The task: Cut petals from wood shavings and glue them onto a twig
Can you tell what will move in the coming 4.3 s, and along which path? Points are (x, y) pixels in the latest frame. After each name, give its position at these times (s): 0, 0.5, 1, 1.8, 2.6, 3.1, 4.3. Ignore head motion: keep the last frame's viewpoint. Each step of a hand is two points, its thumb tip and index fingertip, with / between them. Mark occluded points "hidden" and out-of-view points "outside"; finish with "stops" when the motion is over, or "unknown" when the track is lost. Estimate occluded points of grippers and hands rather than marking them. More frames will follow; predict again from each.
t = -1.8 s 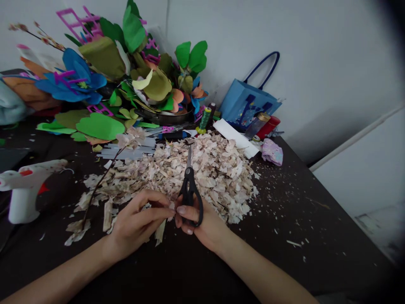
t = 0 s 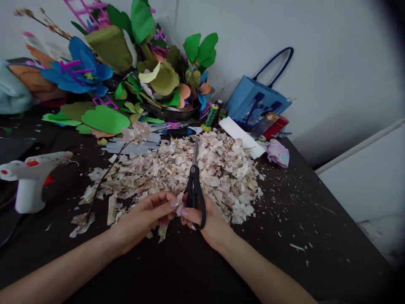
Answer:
black-handled scissors: (194, 177) (197, 176) (199, 173) (200, 186) (197, 196) (195, 197) (182, 201)
small wood shaving petal: (180, 205) (179, 204) (178, 202) (155, 171) (151, 167) (147, 168) (142, 162)
left hand: (179, 200)/(177, 210) (179, 201)/(174, 208) (182, 209)/(175, 211) (152, 175)/(150, 177) (147, 171)/(148, 174) (144, 169)/(143, 173) (137, 160)/(140, 154)
right hand: (181, 212)/(185, 201) (181, 210)/(187, 199) (184, 203)/(191, 196) (194, 214)/(199, 201) (205, 225)/(218, 214) (201, 231)/(211, 220) (204, 230)/(196, 231)

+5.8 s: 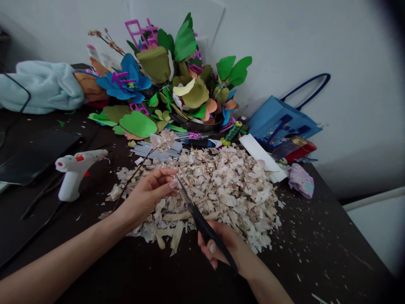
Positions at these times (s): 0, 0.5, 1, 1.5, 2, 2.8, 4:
black-handled scissors: (197, 215) (197, 214) (196, 214) (197, 214) (201, 210) (227, 192) (228, 203)
small wood shaving petal: (175, 181) (176, 182) (176, 182) (177, 182) (177, 182) (173, 178) (199, 226)
left hand: (177, 181)/(177, 174) (177, 182)/(177, 174) (179, 182)/(178, 173) (179, 183)/(179, 173) (177, 183)/(180, 172) (172, 179)/(173, 169) (197, 217)/(200, 215)
right hand: (206, 246)/(205, 246) (204, 242)/(203, 245) (205, 238)/(203, 245) (204, 240)/(204, 247) (209, 233)/(206, 240) (217, 218)/(214, 218) (203, 235)/(210, 221)

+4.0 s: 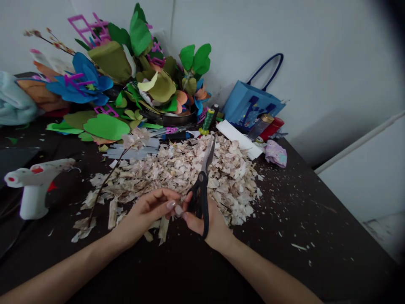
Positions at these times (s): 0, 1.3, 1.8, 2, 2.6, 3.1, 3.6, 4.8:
black-handled scissors: (202, 183) (175, 200) (172, 203) (171, 203) (172, 202) (174, 203) (175, 203) (203, 176)
small wood shaving petal: (178, 209) (146, 168) (143, 170) (144, 170) (144, 170) (144, 170) (144, 170) (178, 208)
left hand: (175, 202)/(179, 200) (142, 170)/(145, 162) (142, 170)/(146, 162) (142, 169)/(145, 163) (143, 170)/(144, 164) (144, 170)/(144, 164) (143, 171)/(144, 164) (177, 206)/(174, 204)
right hand: (182, 216)/(188, 203) (179, 231)/(182, 229) (175, 235)/(182, 233) (174, 234)/(182, 231) (176, 234)/(183, 232) (175, 233)/(184, 230) (175, 231)/(183, 229) (184, 208)/(192, 199)

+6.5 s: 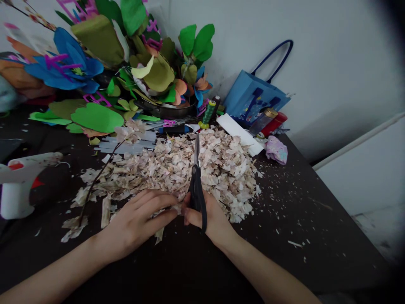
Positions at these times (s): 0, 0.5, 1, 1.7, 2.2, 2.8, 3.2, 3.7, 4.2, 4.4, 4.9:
black-handled scissors: (196, 177) (198, 181) (177, 192) (166, 204) (167, 204) (168, 204) (169, 204) (169, 204) (169, 203) (170, 202) (190, 178)
small wood shaving petal: (179, 209) (177, 209) (150, 180) (142, 176) (142, 175) (140, 176) (140, 176) (139, 175) (138, 174) (139, 174) (159, 203)
left hand: (170, 217)/(182, 217) (179, 212)/(175, 215) (151, 178)/(148, 185) (143, 174)/(138, 180) (143, 175)/(139, 181) (143, 175)/(138, 181) (141, 175)/(138, 180) (141, 173)/(137, 179) (141, 174)/(137, 180) (140, 173)/(136, 179) (149, 201)/(161, 201)
right hand: (181, 212)/(188, 204) (179, 213)/(186, 205) (176, 224)/(178, 222) (167, 239)/(178, 238) (166, 237)/(180, 235) (168, 236)/(179, 236) (166, 239)/(179, 234) (167, 240)/(179, 233) (168, 237)/(181, 231) (169, 235)/(180, 228) (178, 212)/(182, 212)

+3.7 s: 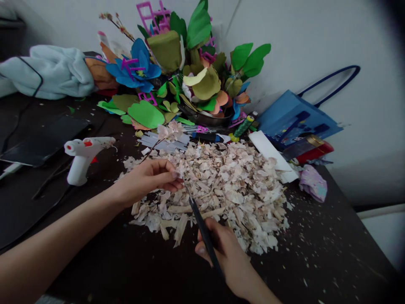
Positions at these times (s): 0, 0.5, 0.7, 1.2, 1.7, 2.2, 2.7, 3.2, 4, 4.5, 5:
black-handled scissors: (196, 210) (195, 209) (196, 209) (226, 192) (229, 195) (237, 193) stops
small wood shaving petal: (178, 175) (178, 174) (178, 174) (197, 209) (208, 230) (209, 228) (207, 226) (207, 230) (206, 224) (206, 224) (200, 210)
left hand: (182, 174)/(176, 178) (181, 175)/(175, 179) (180, 174)/(174, 178) (186, 204)/(201, 208) (191, 227)/(217, 237) (200, 207)/(205, 211) (208, 227)/(201, 232) (211, 230)/(203, 234) (209, 220)/(201, 224) (208, 223)/(201, 229) (202, 209)/(198, 210)
right hand: (191, 247)/(201, 244) (191, 244)/(203, 242) (191, 242)/(202, 239) (214, 224)/(211, 223) (213, 228)/(212, 223) (218, 229)/(219, 216) (218, 220)/(218, 215) (215, 229)/(216, 218) (214, 229)/(218, 219) (212, 233)/(217, 220) (227, 227)/(218, 221)

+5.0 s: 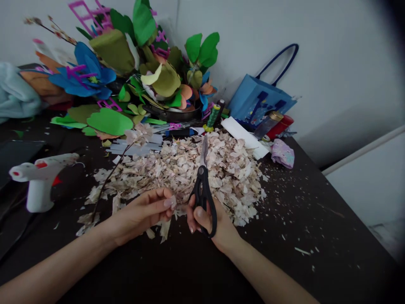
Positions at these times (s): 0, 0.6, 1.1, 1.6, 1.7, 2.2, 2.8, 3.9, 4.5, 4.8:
black-handled scissors: (202, 177) (172, 206) (171, 206) (171, 206) (171, 206) (170, 205) (170, 205) (210, 180) (203, 177) (203, 176)
small wood shaving petal: (173, 203) (147, 171) (146, 169) (147, 168) (147, 168) (147, 168) (148, 169) (176, 201) (177, 208) (181, 210)
left hand: (174, 201)/(172, 203) (146, 172)/(144, 172) (147, 171)/(145, 172) (149, 170)/(146, 171) (149, 171)/(146, 171) (149, 171)/(146, 172) (150, 172)/(145, 172) (175, 202)/(172, 205) (176, 198)/(178, 211) (179, 207)/(176, 213)
right hand: (193, 209)/(192, 208) (190, 243)/(176, 244) (184, 237)/(177, 241) (180, 242)/(177, 242) (177, 242)/(177, 241) (175, 238)/(177, 241) (173, 239)/(178, 243) (180, 208)/(190, 202) (181, 213)/(189, 205) (185, 212)/(190, 202)

